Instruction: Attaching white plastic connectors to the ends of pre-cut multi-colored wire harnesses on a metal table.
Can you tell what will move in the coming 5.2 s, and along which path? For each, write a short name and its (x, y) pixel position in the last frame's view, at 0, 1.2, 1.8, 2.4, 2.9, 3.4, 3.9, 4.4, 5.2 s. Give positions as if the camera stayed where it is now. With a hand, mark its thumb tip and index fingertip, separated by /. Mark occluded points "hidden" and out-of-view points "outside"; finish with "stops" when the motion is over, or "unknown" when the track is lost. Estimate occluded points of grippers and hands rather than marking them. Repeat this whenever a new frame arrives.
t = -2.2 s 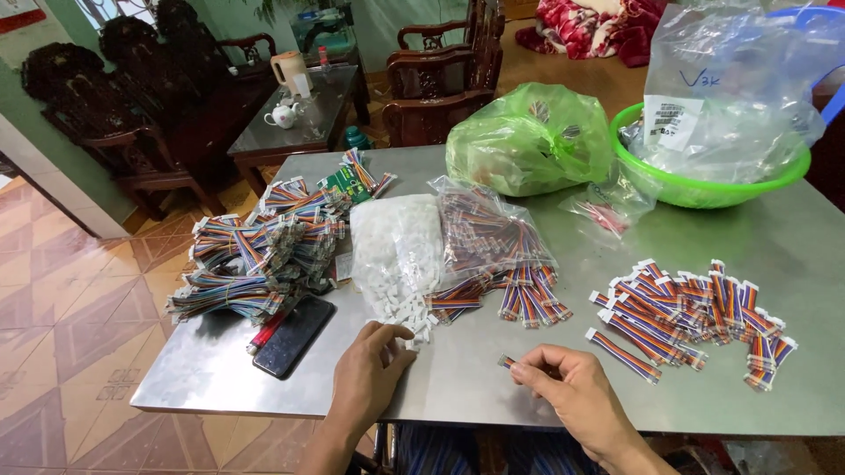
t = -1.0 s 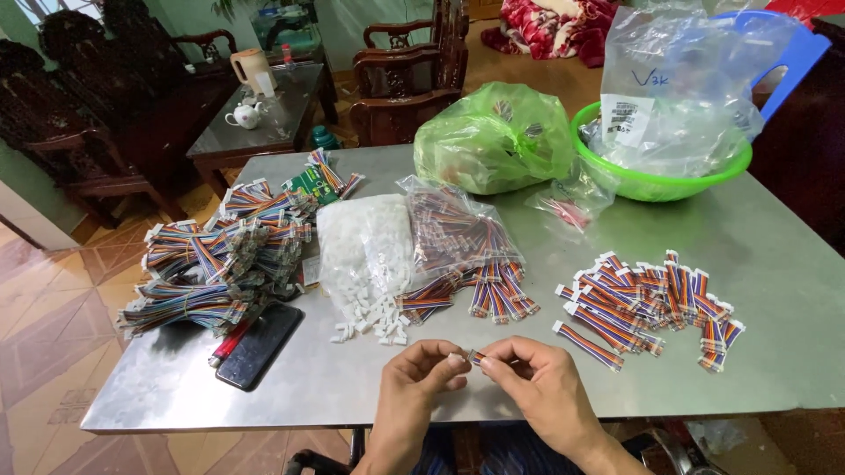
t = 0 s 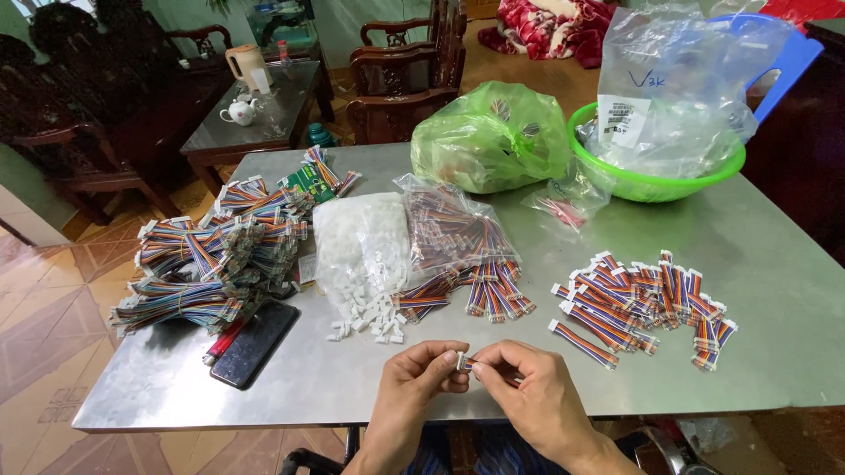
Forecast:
multi-colored wire harness: (481, 367) (483, 371) (482, 370) (474, 372) (472, 377) (541, 329) (564, 332) (586, 336) (586, 336)
small white plastic connector: (461, 360) (469, 368) (466, 367) (468, 364) (467, 372) (521, 322) (536, 319) (551, 316) (551, 316)
multi-colored wire harness: hidden hidden hidden hidden hidden hidden (414, 317) (480, 350) (463, 383)
left hand: (456, 353)/(470, 348) (462, 365)/(473, 357) (460, 365)/(472, 357) (467, 362)/(469, 378) (465, 367)/(462, 384) (422, 325)/(428, 306) (424, 328)/(420, 296) (477, 378)/(456, 332) (462, 365)/(459, 377)
right hand: (474, 367)/(472, 378) (481, 369)/(481, 383) (474, 374)/(470, 385) (470, 376)/(478, 390) (471, 378)/(473, 390) (528, 332)/(525, 334) (515, 333)/(511, 333) (466, 367)/(470, 376) (462, 379)/(467, 396)

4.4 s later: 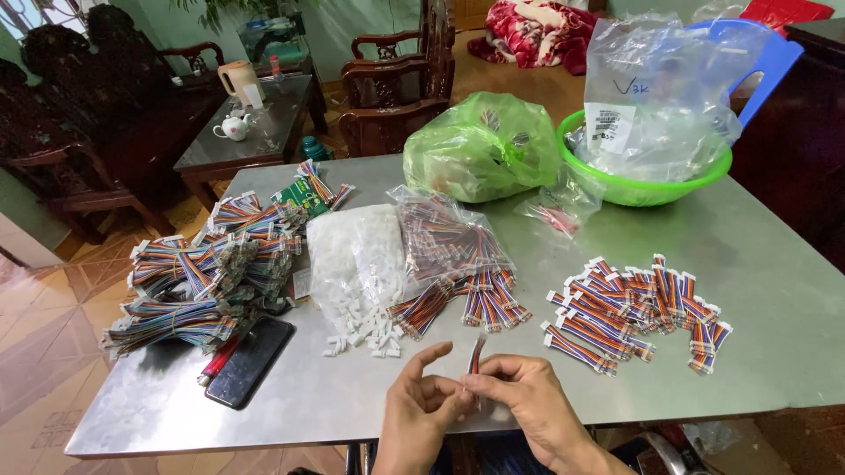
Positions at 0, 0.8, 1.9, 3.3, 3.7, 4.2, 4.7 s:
multi-colored wire harness: (475, 363) (459, 397) (476, 373) stops
small white plastic connector: hidden hidden (450, 368) (459, 373) stops
left hand: (473, 392)/(451, 345) (457, 378)/(455, 392) (452, 375)/(452, 359) (457, 369)/(463, 363) (459, 379)/(466, 367) stops
right hand: (462, 381)/(465, 390) (458, 393)/(463, 411) (472, 371)/(469, 381) (473, 379)/(474, 393) (476, 381)/(484, 402) (482, 385)/(482, 402) (478, 376)/(484, 395)

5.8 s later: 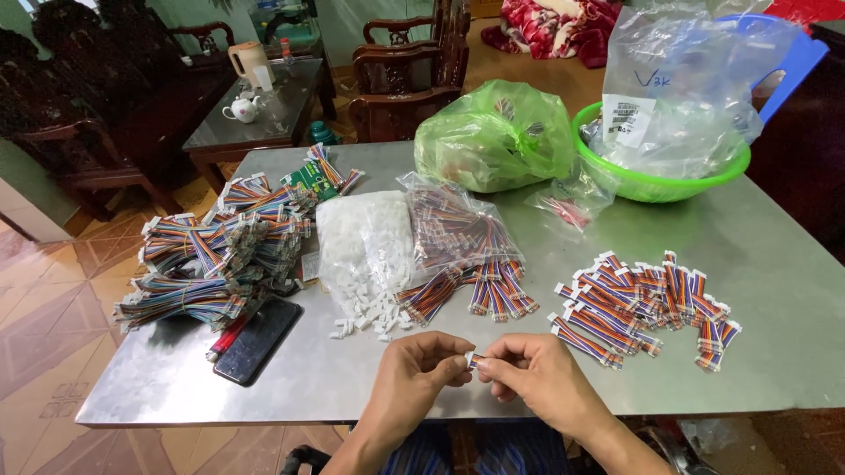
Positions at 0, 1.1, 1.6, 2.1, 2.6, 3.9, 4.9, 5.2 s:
multi-colored wire harness: (485, 364) (471, 372) (470, 373) (555, 327) (580, 314) stops
small white plastic connector: (470, 360) (470, 359) (466, 364) (534, 320) (565, 290) stops
multi-colored wire harness: hidden hidden hidden hidden (426, 313) (485, 345) (497, 421) (498, 424)
left hand: (467, 357)/(474, 351) (463, 354)/(468, 374) (461, 355)/(460, 375) (449, 327)/(436, 301) (428, 318)/(436, 309) (482, 374)/(481, 383) (482, 375)/(470, 382) (473, 380)/(467, 386)
right hand: (478, 365)/(479, 375) (469, 370)/(474, 384) (465, 374)/(464, 384) (538, 330)/(537, 333) (553, 318)/(553, 312) (473, 361)/(486, 375) (469, 392)/(485, 406) (475, 398)/(489, 411)

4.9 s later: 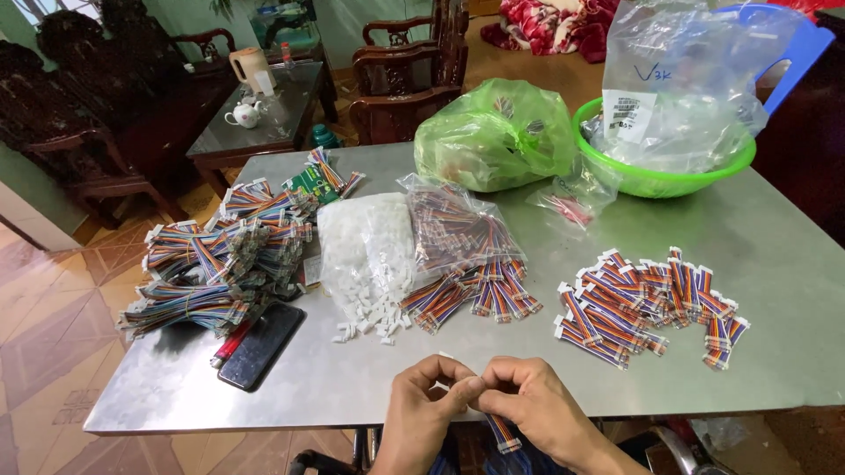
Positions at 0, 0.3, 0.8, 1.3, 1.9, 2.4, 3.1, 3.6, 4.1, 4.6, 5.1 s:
multi-colored wire harness: (499, 425) (500, 427) (500, 369) (489, 367) (487, 367) (486, 367) (486, 370) stops
small white plastic connector: (446, 354) (446, 354) (446, 354) (462, 369) (468, 360) (468, 362) (469, 366) stops
left hand: (484, 379)/(472, 386) (475, 383)/(469, 390) (453, 369)/(447, 349) (466, 370)/(459, 377) (464, 357)/(472, 351) (464, 357)/(472, 352) (468, 360)/(473, 356) (468, 368)/(473, 362) stops
right hand: (471, 395)/(487, 410) (477, 402)/(491, 415) (488, 371)/(494, 385) (479, 363)/(478, 374) (485, 368)/(483, 378) (483, 371)/(485, 385) (484, 368)/(489, 385) (484, 370)/(487, 386) (483, 366)/(485, 380) (476, 378)/(482, 391) (476, 375)/(473, 384)

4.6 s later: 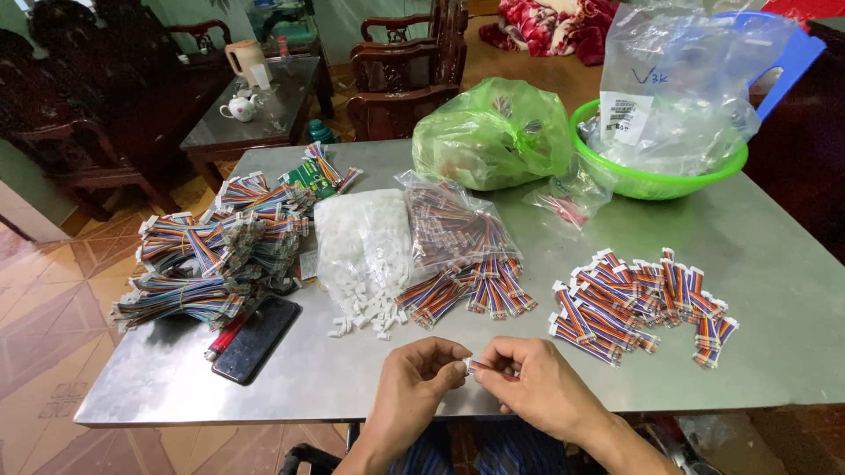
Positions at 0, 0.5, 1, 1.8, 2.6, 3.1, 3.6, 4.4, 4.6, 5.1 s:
multi-colored wire harness: (486, 369) (481, 369) (472, 374) (470, 376) (588, 310) hidden hidden hidden hidden hidden
small white plastic connector: (469, 365) (466, 367) (468, 365) (467, 367) (567, 303) hidden hidden hidden hidden hidden
multi-colored wire harness: hidden hidden hidden hidden (433, 300) (477, 338) (485, 361) (483, 409) (493, 417) (490, 408)
left hand: (466, 362)/(470, 360) (465, 364)/(471, 360) (465, 355)/(469, 374) (462, 358)/(462, 376) (423, 305)/(431, 306) (478, 359)/(462, 330) (486, 389)/(468, 350) (476, 365)/(473, 374) (480, 371)/(470, 380) (467, 363)/(466, 372)
right hand: (472, 373)/(478, 386) (472, 371)/(469, 379) (470, 375)/(466, 386) (467, 380)/(475, 398) (575, 316)/(581, 311) (473, 352)/(472, 356) (478, 356)/(479, 356) (468, 378)/(480, 396) (469, 386)/(485, 401) (463, 375)/(475, 397)

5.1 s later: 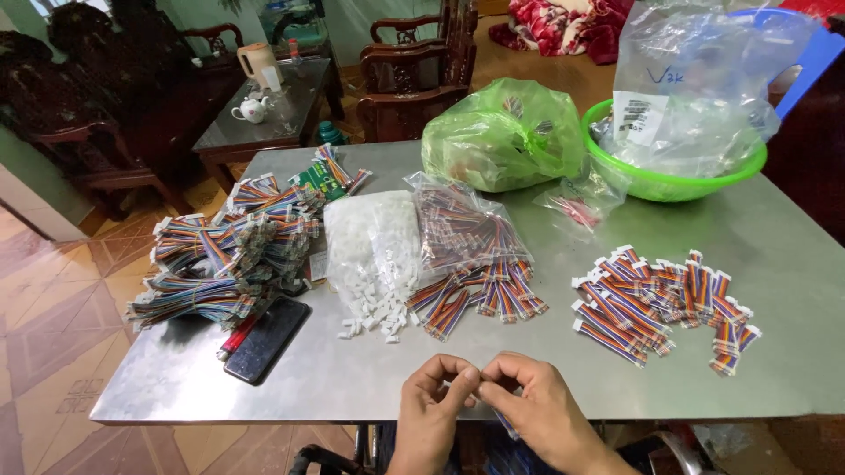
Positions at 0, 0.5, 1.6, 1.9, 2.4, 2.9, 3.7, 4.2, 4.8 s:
multi-colored wire harness: (499, 414) (496, 366) (489, 369) (488, 371) (488, 374) (489, 375) (493, 374) (491, 374) (478, 382)
small white plastic connector: hidden (390, 340) (466, 361) (469, 363) (472, 370) stops
left hand: (476, 368)/(475, 376) (401, 348)/(395, 338) (462, 354)/(472, 348) (465, 358)/(475, 352) (468, 360)/(477, 360) (473, 373)/(481, 362) (475, 371)/(484, 363) (472, 372)/(482, 365) (473, 367)/(476, 386)
right hand: (471, 380)/(484, 402) (489, 364)/(494, 383) (484, 369)/(480, 383) (484, 372)/(481, 384) (486, 372)/(490, 394) (487, 373)/(497, 397) (484, 376)/(489, 393) (482, 376)/(484, 386) (479, 380)/(483, 395)

